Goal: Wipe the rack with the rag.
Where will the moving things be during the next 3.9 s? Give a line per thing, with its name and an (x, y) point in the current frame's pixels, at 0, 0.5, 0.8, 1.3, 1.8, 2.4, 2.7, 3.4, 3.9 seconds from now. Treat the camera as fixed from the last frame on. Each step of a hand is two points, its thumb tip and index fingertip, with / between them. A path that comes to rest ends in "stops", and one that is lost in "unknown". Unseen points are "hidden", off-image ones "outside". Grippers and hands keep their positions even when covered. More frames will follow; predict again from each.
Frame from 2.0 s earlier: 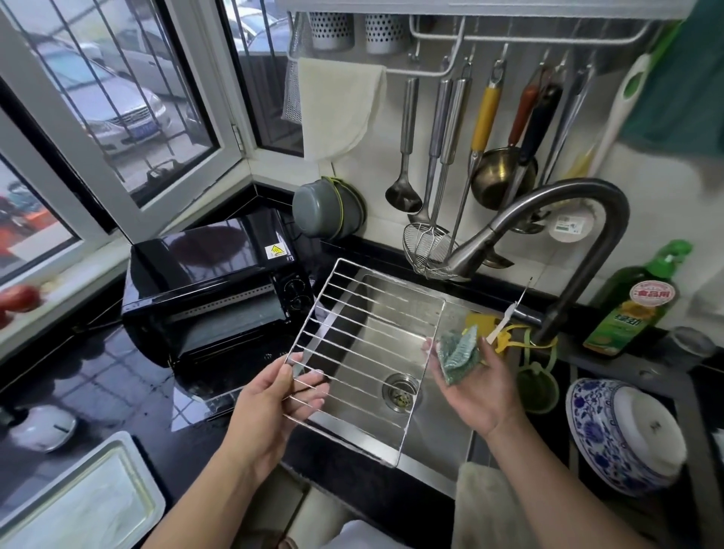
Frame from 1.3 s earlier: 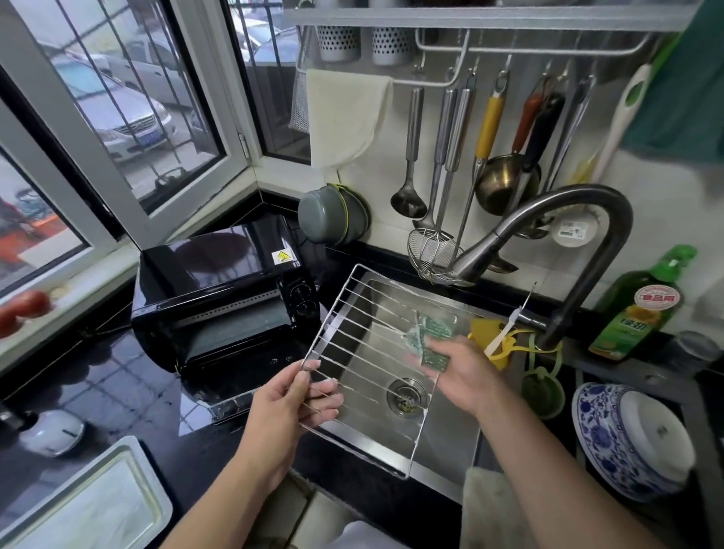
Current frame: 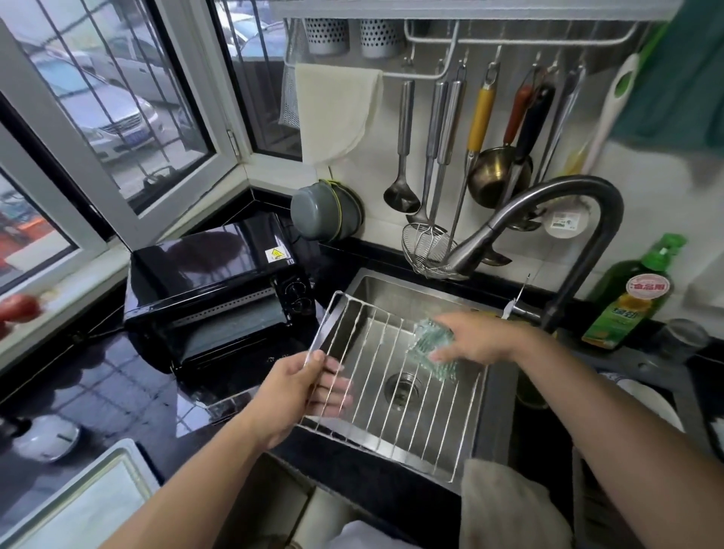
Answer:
metal wire oven rack: (396, 383) (336, 340) (331, 350) (278, 351) (223, 418) (231, 378) (242, 380) stops
green striped rag: (432, 348) (410, 358) (384, 360) (326, 374) (295, 433) (288, 388) (309, 406) (152, 433) (177, 432)
gray metal baking tray: (79, 509) (79, 509) (79, 509) (79, 509) (79, 509) (79, 509) (79, 509) (79, 509) (76, 539)
left hand: (321, 350)/(339, 373) (275, 359)/(301, 359) (290, 383)/(307, 373) (255, 401)/(271, 398) (160, 432)/(173, 440) (146, 475)/(153, 466) (150, 479)/(159, 470) outside outside
right hand: (430, 357)/(424, 339) (402, 360)/(400, 354) (369, 362)/(380, 358) (315, 367)/(323, 372) (288, 433)/(292, 430) (282, 385)/(288, 385) (310, 398)/(312, 403) (157, 418)/(150, 426) (177, 419)/(180, 425)

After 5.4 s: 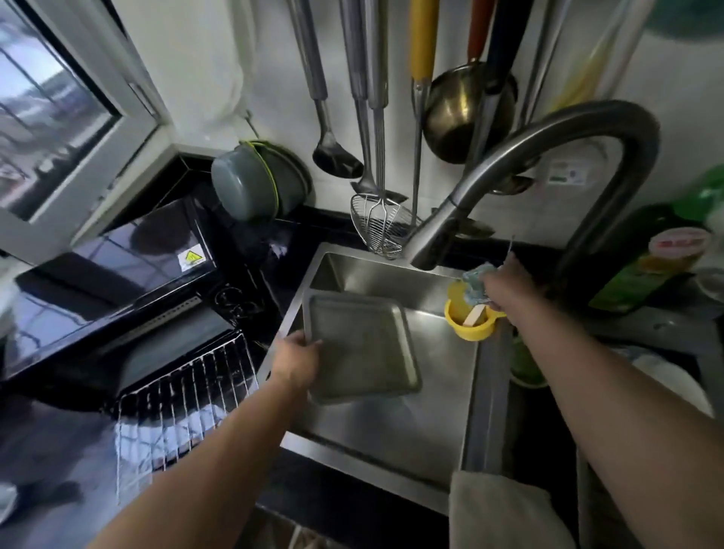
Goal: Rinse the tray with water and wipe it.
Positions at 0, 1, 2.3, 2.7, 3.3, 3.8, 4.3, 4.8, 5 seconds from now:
green striped rag: (477, 283) (478, 312) (276, 372) (246, 360) (222, 400) (239, 316) (235, 322) (207, 338) (215, 316)
gray metal baking tray: (360, 346) (347, 352) (305, 367) (293, 382) (287, 365) (291, 383) (274, 384) (257, 382) (256, 394)
metal faucet lever handle: (511, 266) (504, 272) (483, 282) stops
left hand: (322, 347)/(325, 343) (323, 345)/(324, 340) (249, 357)/(277, 355) (230, 349)/(256, 342) (214, 341)/(249, 331) (211, 348)/(247, 335) (198, 346)/(238, 331) (230, 398)/(238, 367) (242, 417)/(247, 365)
right hand: (478, 276)/(502, 255) (486, 302)/(488, 256) (275, 396)/(275, 354) (250, 376)/(247, 346) (241, 403)/(223, 375) (248, 346)/(243, 313) (247, 339)/(239, 315) (204, 347)/(234, 313) (221, 317)/(248, 303)

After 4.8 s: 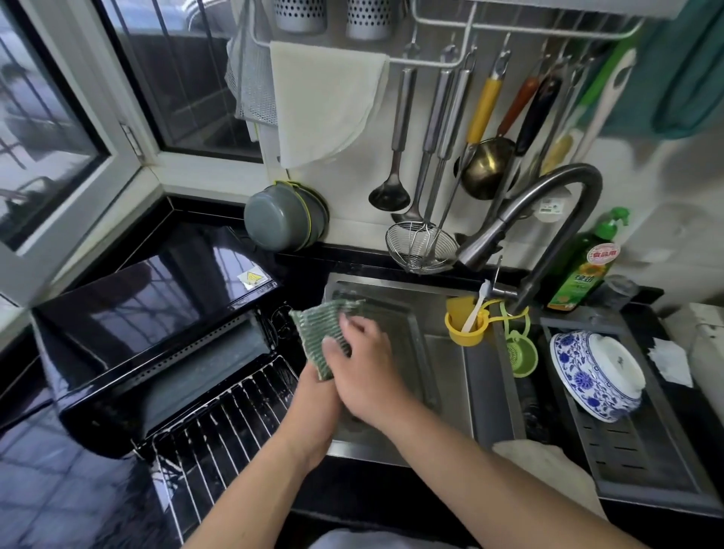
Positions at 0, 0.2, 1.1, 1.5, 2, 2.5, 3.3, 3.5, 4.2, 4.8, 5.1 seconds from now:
green striped rag: (322, 332) (329, 312) (355, 291) (343, 288) (361, 294) (324, 328) (308, 343) (314, 335) (317, 326) (365, 384) (322, 377)
gray metal baking tray: (387, 357) (389, 365) (381, 374) (381, 369) (386, 369) (375, 354) (374, 339) (374, 344) (380, 345) (360, 328) (360, 330)
left hand: (354, 380)/(365, 348) (371, 392)/(374, 345) (358, 407)/(365, 324) (360, 401)/(367, 327) (359, 404)/(362, 313) (341, 408)/(360, 333) (271, 319)/(337, 306) (284, 321)/(344, 312) (284, 326)/(346, 314) (311, 332)/(310, 296) (312, 332)/(320, 302)
right hand: (330, 336)/(337, 311) (345, 308)/(350, 302) (360, 278)/(362, 293) (344, 284)/(351, 301) (349, 279)/(347, 296) (314, 321)/(323, 339) (305, 342)/(329, 348) (311, 341)/(333, 347) (313, 331)/(333, 335) (369, 387)/(360, 370) (348, 384)/(328, 375)

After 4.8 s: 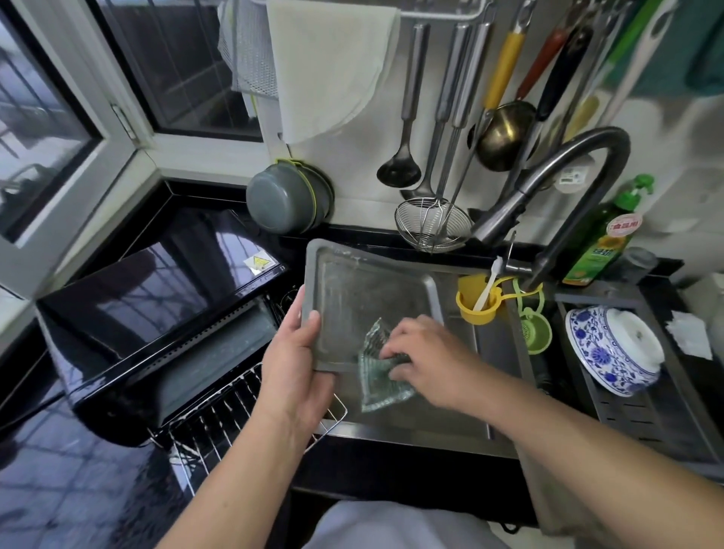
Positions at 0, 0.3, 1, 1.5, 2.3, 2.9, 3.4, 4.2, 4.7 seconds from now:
green striped rag: (382, 368) (338, 362) (391, 337) (338, 352) (395, 282) (378, 317) (371, 314) (402, 301) (373, 275)
gray metal baking tray: (376, 311) (376, 313) (365, 316) (388, 338) (397, 346) (397, 357) (412, 407) (418, 381) (394, 326)
left hand: (325, 317)/(322, 280) (326, 317)/(333, 285) (311, 333)/(316, 301) (320, 345)/(331, 318) (337, 357)/(339, 321) (345, 378)/(343, 327) (344, 391)/(355, 340) (342, 387)/(337, 335) (350, 334)/(359, 329)
right hand: (386, 371)/(376, 354) (365, 369)/(344, 361) (407, 376)/(393, 355) (370, 389)/(339, 358) (392, 323)/(386, 298) (383, 311)/(374, 296) (362, 304)/(349, 273) (390, 301)/(379, 289) (367, 265)/(387, 271)

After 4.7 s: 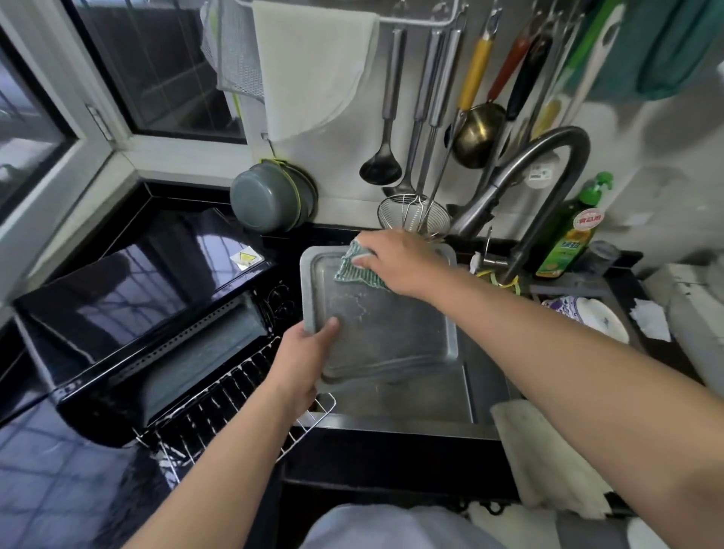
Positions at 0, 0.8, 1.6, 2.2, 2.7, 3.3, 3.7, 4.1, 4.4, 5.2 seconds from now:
green striped rag: (359, 266) (373, 280) (349, 280) (411, 272) (411, 285) (416, 305) (417, 311) (424, 305) (385, 323) (361, 349)
gray metal baking tray: (380, 314) (350, 322) (386, 323) (351, 325) (348, 331) (345, 318) (330, 306) (342, 302) (343, 282) (339, 275)
left hand: (338, 323)/(346, 319) (315, 330)/(324, 326) (330, 336)/(338, 332) (300, 333)/(307, 326) (300, 341)/(305, 334) (303, 334)/(310, 330) (293, 329)/(299, 319) (312, 329)/(317, 319) (325, 323)/(328, 315) (322, 317)/(343, 317)
right hand: (353, 257)/(372, 262) (360, 299)/(368, 284) (359, 301)/(339, 284) (414, 259)/(424, 278) (408, 281)/(409, 287) (412, 298)/(417, 291) (417, 311)/(409, 307) (422, 307)/(422, 306) (380, 311)/(382, 320) (350, 346)/(356, 336)

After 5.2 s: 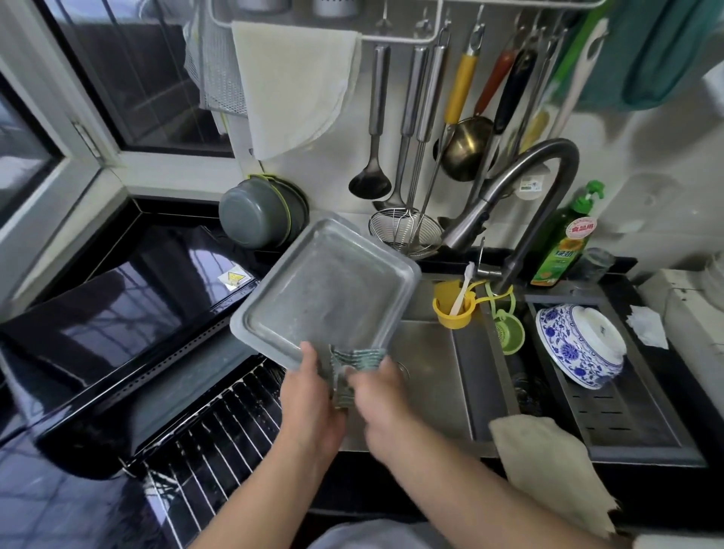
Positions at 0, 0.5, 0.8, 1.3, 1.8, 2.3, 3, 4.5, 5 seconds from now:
green striped rag: (353, 370) (331, 373) (311, 320) (410, 308) (442, 312) (407, 356) (343, 281) (334, 335) (347, 336)
gray metal baking tray: (328, 294) (361, 335) (377, 348) (364, 368) (372, 344) (359, 344) (373, 346) (322, 311) (333, 317)
left hand: (312, 340)/(333, 338) (302, 343)/(325, 330) (315, 335)/(326, 308) (316, 377)/(316, 329) (294, 347)/(318, 361) (330, 362)/(335, 335) (366, 388)/(375, 324) (326, 360)/(333, 295) (325, 353)/(343, 297)
right hand: (341, 367)/(347, 356) (331, 376)/(335, 325) (327, 337)/(312, 303) (424, 306)/(420, 294) (446, 320)/(446, 311) (425, 351)/(407, 317) (346, 286)/(339, 264) (324, 363)/(329, 307) (357, 330)/(353, 292)

